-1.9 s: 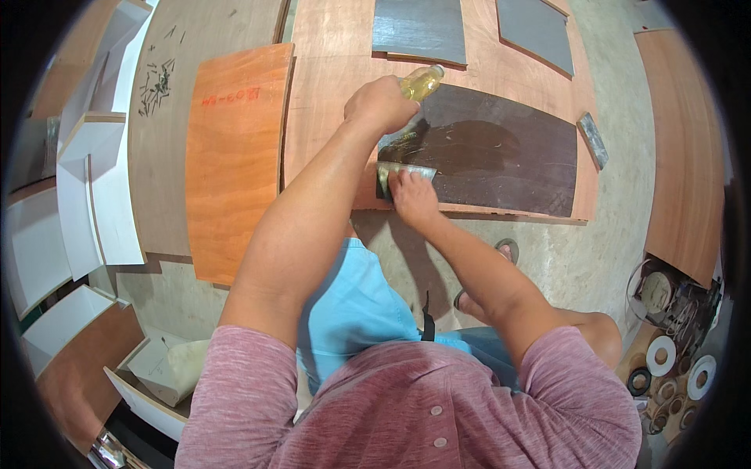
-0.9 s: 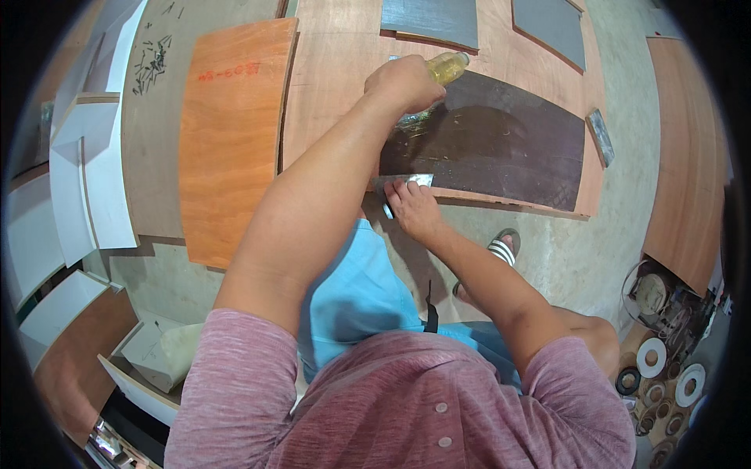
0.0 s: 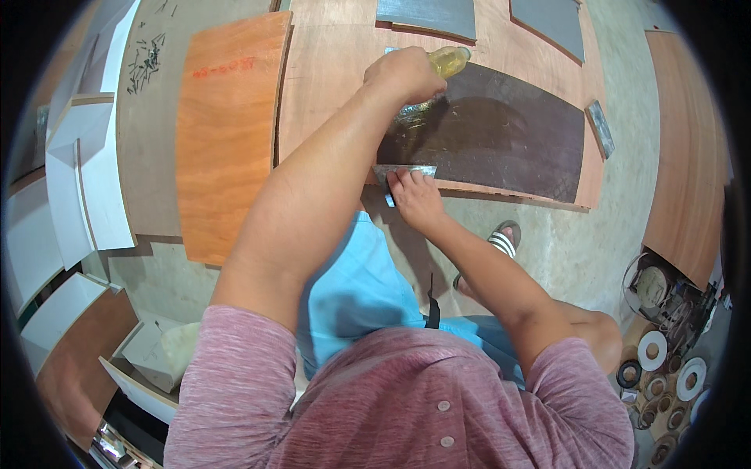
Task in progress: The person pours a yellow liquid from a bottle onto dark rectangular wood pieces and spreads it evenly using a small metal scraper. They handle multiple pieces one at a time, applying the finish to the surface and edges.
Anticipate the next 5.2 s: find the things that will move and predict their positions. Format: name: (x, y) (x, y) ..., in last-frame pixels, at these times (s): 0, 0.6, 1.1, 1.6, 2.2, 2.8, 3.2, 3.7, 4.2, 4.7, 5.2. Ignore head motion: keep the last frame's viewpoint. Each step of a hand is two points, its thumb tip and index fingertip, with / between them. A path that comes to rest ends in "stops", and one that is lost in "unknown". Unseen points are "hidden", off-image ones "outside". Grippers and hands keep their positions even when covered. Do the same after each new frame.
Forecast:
plastic bottle of yellow liquid: (445, 62) (446, 62) (436, 57) (442, 68) (443, 69) (438, 61) (455, 57) (454, 49) (473, 86) (484, 99) (487, 102)
triangular metal scraper: (399, 176) (415, 133) (416, 137) (455, 178) (457, 156) (441, 154) (480, 144) (531, 152) (544, 148) (535, 114) (543, 121)
left hand: (439, 88)/(421, 73) (436, 86)/(422, 74) (427, 84)/(413, 71) (432, 91)/(413, 76) (432, 90)/(418, 79) (428, 86)/(411, 64) (447, 78)/(435, 53) (444, 66)/(433, 43) (447, 89)/(457, 69) (464, 106)/(466, 82) (474, 107)/(460, 89)
right hand: (399, 198)/(394, 179) (417, 149)/(416, 137) (424, 154)/(417, 137) (457, 190)/(447, 176) (462, 170)/(448, 158) (448, 168)/(433, 170) (482, 166)/(465, 157) (531, 171)/(520, 151) (546, 172)/(536, 146) (532, 130)/(517, 109) (533, 129)/(524, 115)

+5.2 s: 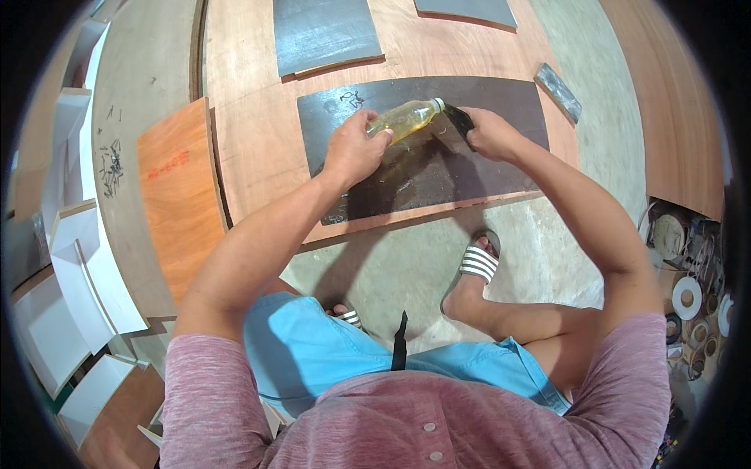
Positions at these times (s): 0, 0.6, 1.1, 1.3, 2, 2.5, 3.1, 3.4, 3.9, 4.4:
plastic bottle of yellow liquid: (404, 120) (426, 116) (531, 98) (546, 103) (519, 117) (533, 147) (544, 168) (548, 175) (529, 128) (504, 117)
triangular metal scraper: (459, 121) (519, 135) (515, 167) (540, 169) (540, 169) (540, 169) (540, 169) (540, 169) (514, 203) (526, 202)
dark brown rectangular wood panel: (425, 145) (425, 145) (425, 145) (425, 145) (409, 151) (424, 175) (416, 178) stops
left hand: (389, 132)/(373, 117) (416, 125)/(411, 98) (527, 97)/(537, 77) (533, 114)/(548, 94) (306, 106)/(304, 93) (328, 146)/(323, 119) (484, 145)/(501, 111) (535, 183)/(554, 153) (533, 154)/(534, 123) (513, 148)/(505, 114)
right hand: (466, 128)/(454, 115) (530, 149)/(515, 136) (508, 194)/(505, 170) (526, 130)/(544, 106) (507, 120)/(521, 106) (522, 151)/(532, 140) (531, 174)/(546, 156) (539, 189)/(551, 162) (523, 207)/(519, 222) (532, 207)/(529, 215)

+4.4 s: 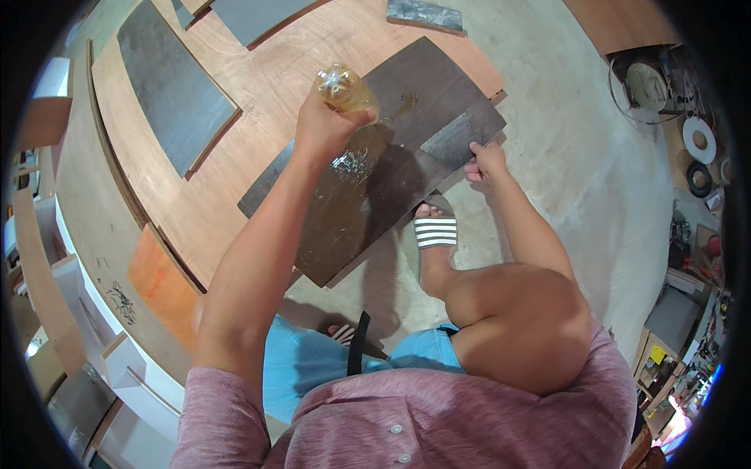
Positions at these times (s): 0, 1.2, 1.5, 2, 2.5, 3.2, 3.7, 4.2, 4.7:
plastic bottle of yellow liquid: (345, 93) (311, 128) (287, 140) (252, 168) (228, 168) (223, 175) (207, 185) (215, 205) (207, 217)
triangular metal scraper: (452, 143) (450, 147) (460, 117) (426, 101) (366, 125) (315, 160) (284, 197) (273, 195) (257, 218)
left hand: (371, 114)/(347, 87) (337, 143)/(312, 118) (314, 150)/(293, 125) (271, 178)/(248, 152) (242, 175)/(221, 155) (235, 183)/(215, 162) (222, 192)/(201, 173) (224, 217)/(208, 196) (217, 225)/(204, 208)
right hand: (469, 142)/(473, 150) (463, 147)/(471, 146) (467, 120)/(473, 112) (440, 107)/(442, 98) (381, 136)/(388, 125) (341, 163)/(344, 153) (307, 194)/(307, 183) (297, 192)/(297, 183) (291, 206)/(276, 198)

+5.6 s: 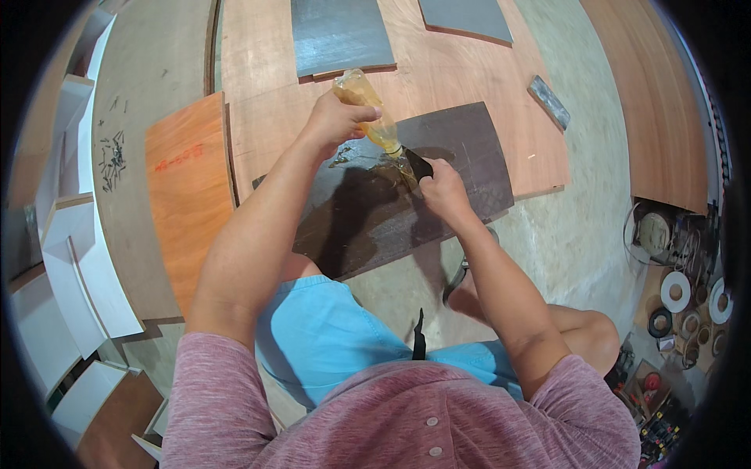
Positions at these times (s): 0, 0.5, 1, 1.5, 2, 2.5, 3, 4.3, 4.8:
plastic bottle of yellow liquid: (368, 111) (389, 113) (395, 104) (404, 106) (416, 114) (406, 101) (363, 85) (368, 75) (368, 75)
triangular metal scraper: (418, 165) (426, 170) (412, 180) (445, 174) (446, 167) (440, 191) (443, 198) (458, 166) (377, 168)
left hand: (379, 113)/(370, 105) (400, 114)/(391, 107) (399, 94)/(394, 98) (406, 89)/(400, 96) (422, 100)/(401, 99) (394, 80)/(401, 97) (353, 76)/(369, 87) (251, 191)/(255, 193) (281, 265)/(286, 265)
right hand: (427, 178)/(419, 162) (433, 182)/(427, 164) (422, 193)/(412, 174) (457, 187)/(447, 171) (455, 181)/(446, 162) (453, 200)/(448, 193) (449, 213)/(446, 195) (464, 182)/(466, 170) (377, 193)/(383, 180)

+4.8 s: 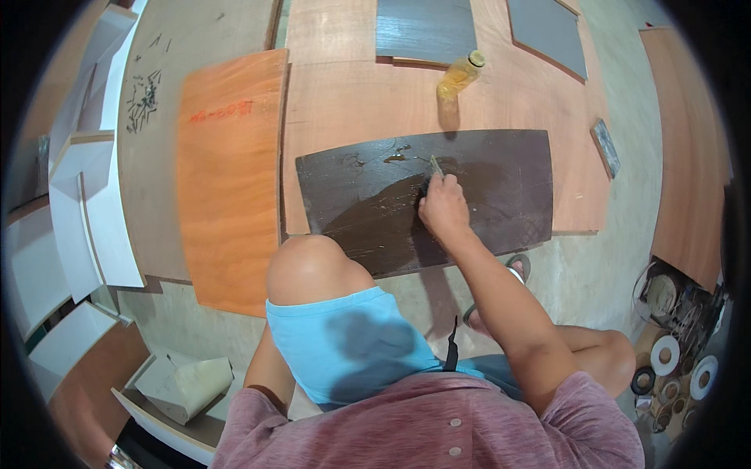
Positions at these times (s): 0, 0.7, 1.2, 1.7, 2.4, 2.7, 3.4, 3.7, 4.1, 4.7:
triangular metal scraper: (435, 171) (531, 183) (509, 153) (442, 150) (467, 132) (403, 129) (419, 130) (395, 135) (414, 159) (415, 204)
dark brown rectangular wood panel: (429, 202) (480, 189) (492, 178) stops
left hand: (317, 253)/(321, 253) (369, 213)/(375, 218) (370, 178)/(367, 121) (376, 184)/(378, 127) (380, 183)/(381, 130) (380, 182)/(375, 126) (377, 181)/(365, 120) (372, 177)/(363, 117) (374, 175)/(369, 118) (372, 175)/(376, 122)
right hand: (430, 198)/(439, 185) (531, 190)/(537, 187) (494, 163)/(502, 164) (444, 169)/(450, 164) (456, 145)/(464, 144) (404, 146)/(412, 141) (411, 149)/(418, 144) (398, 154)/(402, 146) (417, 179)/(412, 165) (425, 217)/(419, 199)

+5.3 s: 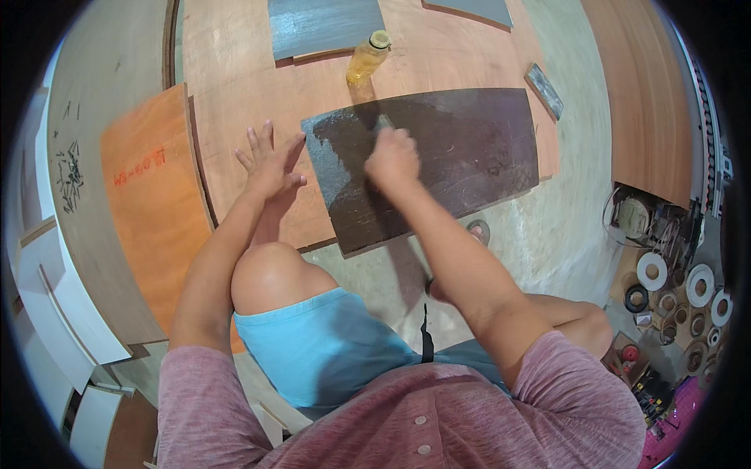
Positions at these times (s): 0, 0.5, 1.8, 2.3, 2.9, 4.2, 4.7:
triangular metal scraper: (384, 127) (362, 179) (345, 141) (352, 131) (404, 112) (373, 192) (378, 163)
left hand: (301, 183)/(301, 137) (301, 180)/(302, 135) (304, 175)/(286, 124) (302, 174)/(283, 125) (303, 175)/(284, 124) (286, 173)/(273, 123) unknown
right hand: (381, 150)/(388, 141) (374, 200)/(371, 190) (345, 130)/(339, 115) (340, 109)/(348, 91) (415, 122)/(414, 115) (374, 203)/(376, 193) (356, 160)/(364, 156)

